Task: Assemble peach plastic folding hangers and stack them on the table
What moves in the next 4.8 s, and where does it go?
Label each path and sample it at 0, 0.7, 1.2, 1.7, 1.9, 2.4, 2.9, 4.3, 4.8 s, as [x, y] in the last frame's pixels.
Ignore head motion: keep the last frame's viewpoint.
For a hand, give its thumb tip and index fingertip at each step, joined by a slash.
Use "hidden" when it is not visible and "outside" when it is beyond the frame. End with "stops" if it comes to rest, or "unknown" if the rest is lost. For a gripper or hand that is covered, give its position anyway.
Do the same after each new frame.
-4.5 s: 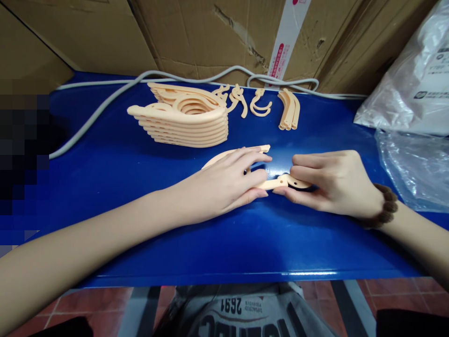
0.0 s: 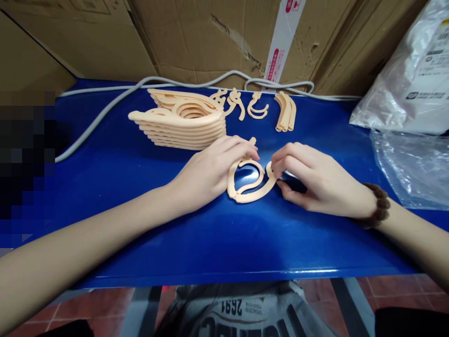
peach folding hanger: [249, 178] [262, 176] [260, 180] [240, 143] [197, 90] [183, 96] [183, 101] [182, 103] [180, 103]
left hand: [237, 160]/[256, 162] [248, 187]/[265, 155] [261, 204]/[267, 150] [244, 167]/[264, 82] [202, 124]/[216, 1] [171, 110]/[184, 41] [172, 112]/[187, 54] [170, 120]/[185, 66] [154, 86]/[167, 60]
right hand: [282, 181]/[277, 181] [267, 202]/[264, 163] [274, 184]/[271, 158] [292, 159]/[280, 155] [278, 179]/[267, 167] [273, 184]/[264, 174] stops

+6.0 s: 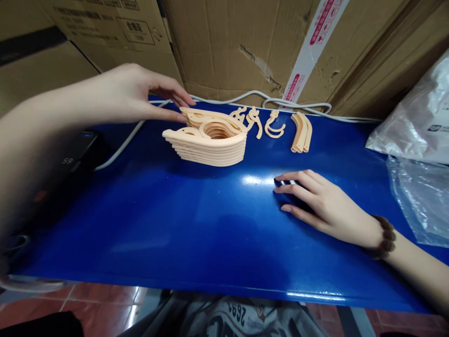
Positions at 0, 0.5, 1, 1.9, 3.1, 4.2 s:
peach hanger hook: [273, 128] [273, 128] [273, 128] [273, 128] [271, 129] [313, 145]
left hand: [195, 118]/[191, 108] [187, 111]/[184, 102] [275, 195]/[274, 179] [269, 199]/[274, 178] stops
right hand: [285, 207]/[277, 195] [285, 207]/[277, 195] [299, 191]/[289, 185] [326, 171]/[308, 168] [269, 121]/[271, 127] [308, 145]/[299, 138]

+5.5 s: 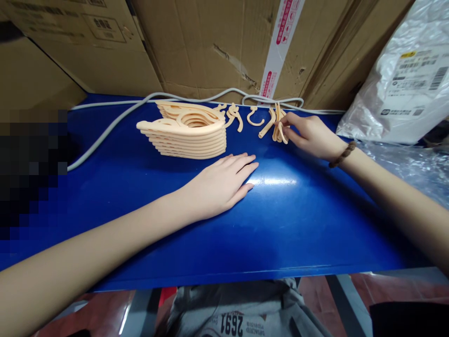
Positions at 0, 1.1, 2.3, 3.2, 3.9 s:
peach hanger hook: [282, 132] [295, 134] [285, 134] [278, 144] [266, 140]
curved peach hanger arm: [277, 124] [284, 124] [266, 176] [246, 192] [241, 188]
curved peach hanger arm: [283, 123] [288, 123] [269, 186] [278, 204] [278, 204]
left hand: [252, 185]/[257, 165] [283, 155]/[280, 136] [262, 186]/[269, 173] [260, 196]/[259, 185] [253, 187]/[250, 169]
right hand: [281, 129]/[278, 130] [293, 133]/[289, 134] [286, 143]/[289, 148] [281, 153]/[279, 157] [267, 150]/[267, 152]

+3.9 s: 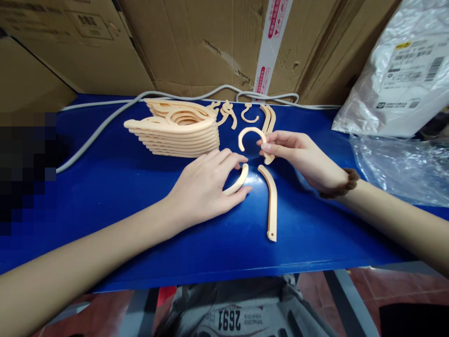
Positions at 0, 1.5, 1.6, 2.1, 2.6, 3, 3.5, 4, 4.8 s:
peach hanger hook: [255, 135] [264, 138] [264, 137] [265, 137] [265, 137] [264, 138] [269, 136] [267, 137] [266, 141]
curved peach hanger arm: [235, 185] [225, 176] [225, 177] [221, 173] [218, 176] [219, 177] [223, 173] stops
left hand: [247, 184]/[244, 167] [235, 178]/[233, 174] [233, 179]/[233, 175] [238, 172]/[234, 174] [236, 171]/[229, 179] [237, 172]/[230, 180] [243, 170]/[235, 174] [242, 172]/[236, 177] [248, 175]/[239, 173]
right hand: [259, 146]/[260, 148] [259, 152]/[262, 128] [258, 151]/[262, 128] [260, 151]/[262, 128] [260, 151]/[262, 127] [260, 151]/[260, 127] [261, 149]/[261, 126] [261, 151]/[258, 134] [259, 157]/[259, 141]

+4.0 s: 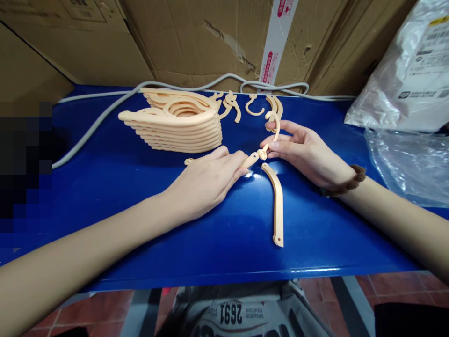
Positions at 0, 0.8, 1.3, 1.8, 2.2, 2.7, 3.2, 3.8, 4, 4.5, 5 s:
peach hanger hook: [275, 130] [273, 135] [277, 134] [278, 134] [278, 136] [278, 138] [279, 137] [257, 141] [257, 140] [248, 142] [248, 140]
curved peach hanger arm: [227, 168] [224, 168] [223, 167] [221, 167] [222, 169] [223, 170] [221, 170] [225, 188] [223, 190] [216, 190] [216, 190]
curved peach hanger arm: [278, 201] [278, 201] [278, 201] [278, 201] [278, 201] [278, 201] [278, 201] [278, 200] [294, 194] [281, 206] [276, 188]
left hand: [247, 168]/[240, 174] [253, 172]/[243, 170] [247, 169]/[243, 164] [243, 170]/[243, 169] [243, 173]/[241, 171] [242, 174]/[242, 171] [245, 173]/[245, 172] [254, 173]/[250, 176] [254, 170]/[251, 177] [247, 166]/[249, 169] [248, 166]/[249, 167]
right hand: [268, 145]/[265, 127] [266, 152]/[266, 134] [265, 153]/[259, 112] [265, 155]/[257, 114] [267, 157]/[256, 118] [268, 159]/[256, 122] [267, 158]/[258, 121] [263, 178]/[279, 167] [271, 176]/[279, 176] [272, 175]/[272, 177] [264, 195]/[268, 194]

